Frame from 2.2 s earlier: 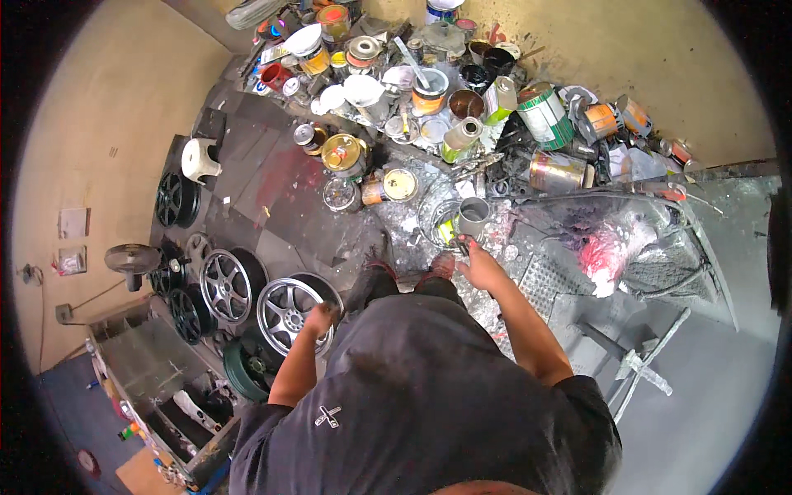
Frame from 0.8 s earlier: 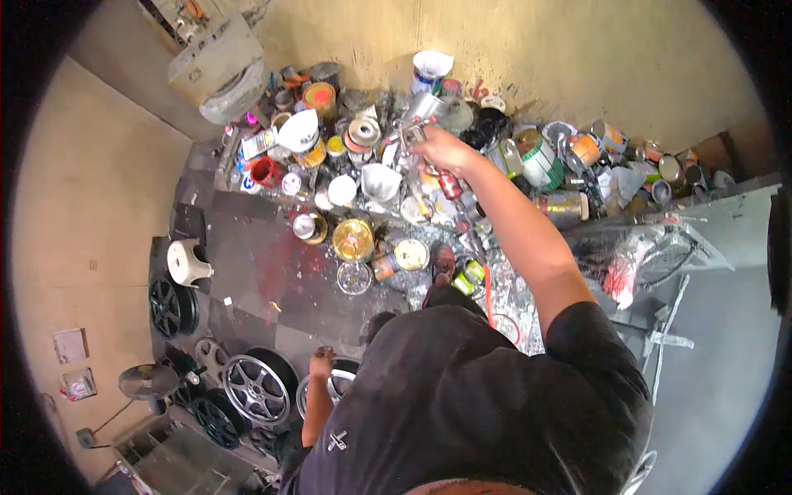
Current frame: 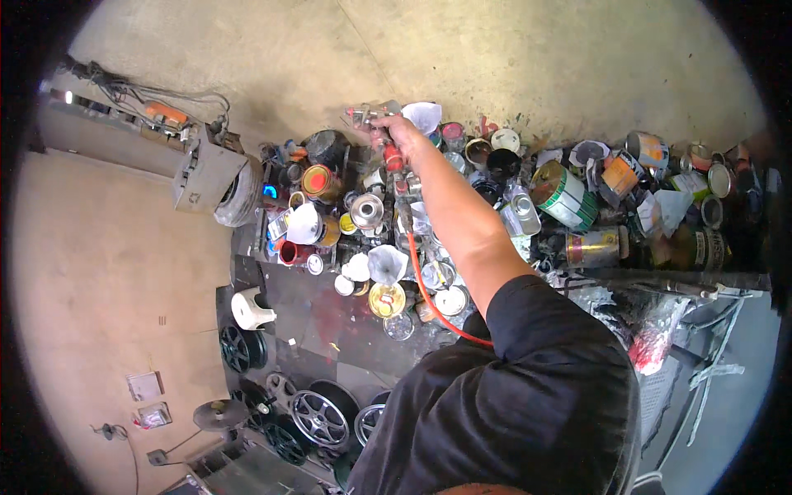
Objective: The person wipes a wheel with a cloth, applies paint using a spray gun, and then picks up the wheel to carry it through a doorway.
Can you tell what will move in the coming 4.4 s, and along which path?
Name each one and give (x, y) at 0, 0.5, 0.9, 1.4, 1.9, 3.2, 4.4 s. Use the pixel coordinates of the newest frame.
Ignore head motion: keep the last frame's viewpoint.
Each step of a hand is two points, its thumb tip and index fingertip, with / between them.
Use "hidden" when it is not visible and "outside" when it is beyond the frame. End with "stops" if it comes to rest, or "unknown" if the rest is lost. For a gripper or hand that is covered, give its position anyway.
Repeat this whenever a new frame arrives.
metal spray gun with cup and red hose: (374, 116) (443, 176) (621, 321) (648, 414) (628, 346) (530, 453) (508, 430)
green and white can with gold top: (387, 301) (387, 301) (387, 301) (387, 301) (387, 301) (384, 297) (549, 436)
left hand: (388, 404)/(387, 402) (378, 403)/(378, 401) (364, 396)/(363, 395) (378, 334)/(380, 332) (408, 402)/(408, 395) (394, 312)/(392, 299) (514, 433)/(514, 432)
right hand: (371, 122)/(362, 126) (439, 220)/(440, 197) (588, 342)/(608, 329) (622, 417)/(636, 411) (608, 370)/(612, 362) (511, 465)/(519, 454) (504, 452)/(505, 441)

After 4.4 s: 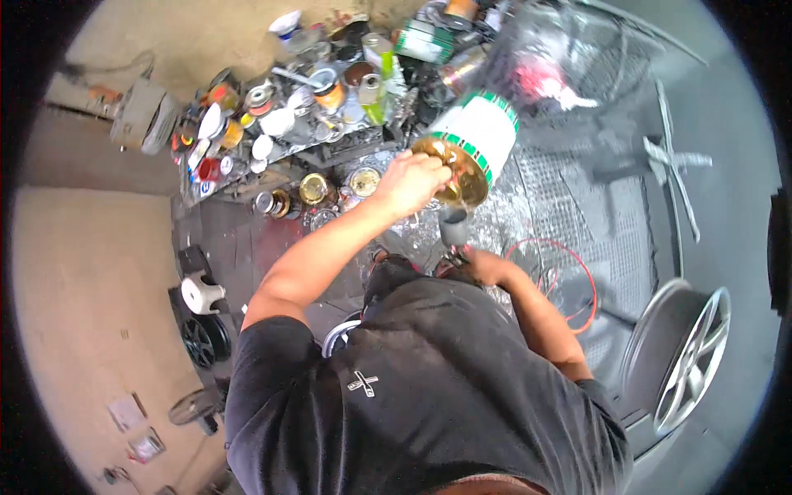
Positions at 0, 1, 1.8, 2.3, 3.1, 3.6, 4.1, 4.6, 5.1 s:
metal spray gun with cup and red hose: (454, 239) (446, 257) (604, 190) (591, 168) (595, 142) (588, 40) (561, 31) stops
green and white can with gold top: (468, 146) (466, 175) (325, 259) (311, 219) (309, 205) stops
left hand: (438, 189)/(435, 182) (450, 198)/(443, 182) (333, 259)/(329, 253) (321, 223)/(315, 220) (330, 223)/(328, 221) (332, 227)/(331, 228) (330, 247)/(331, 248) (346, 173)/(351, 168) (407, 314)/(411, 311)
right hand: (464, 270)/(460, 259) (441, 279)/(438, 265) (579, 203)/(584, 192) (557, 179)/(564, 175) (573, 160)/(578, 153) (557, 34)/(574, 47) (435, 168)/(446, 157) (398, 288)/(417, 284) (432, 358)/(428, 350)

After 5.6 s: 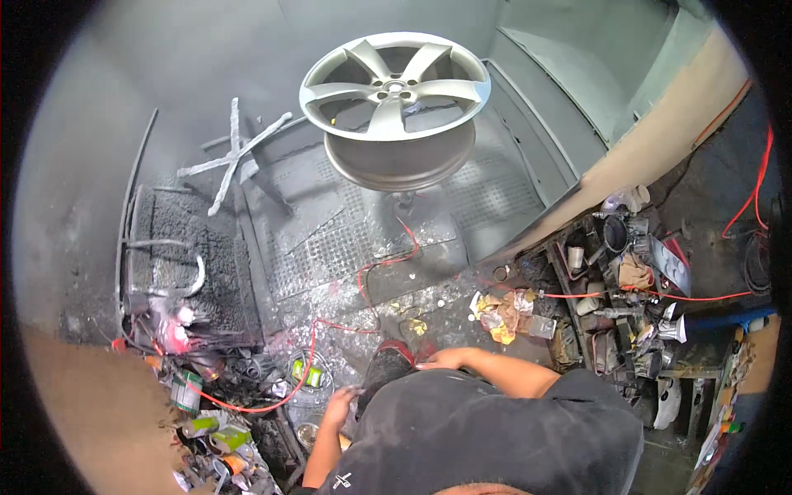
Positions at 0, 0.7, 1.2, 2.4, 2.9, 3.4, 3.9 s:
silver five-spoke wheel: (396, 105) (396, 105) (394, 103) (347, 100) hidden hidden hidden
left hand: (354, 393)/(361, 389) (322, 253)/(321, 263) (323, 169)/(325, 173) (207, 124)/(240, 118) unknown
right hand: (419, 370)/(428, 372) (442, 232)/(447, 245) (483, 158)/(476, 156) (390, 125)/(380, 123) (218, 220)/(202, 232) (108, 400)/(126, 446) unknown

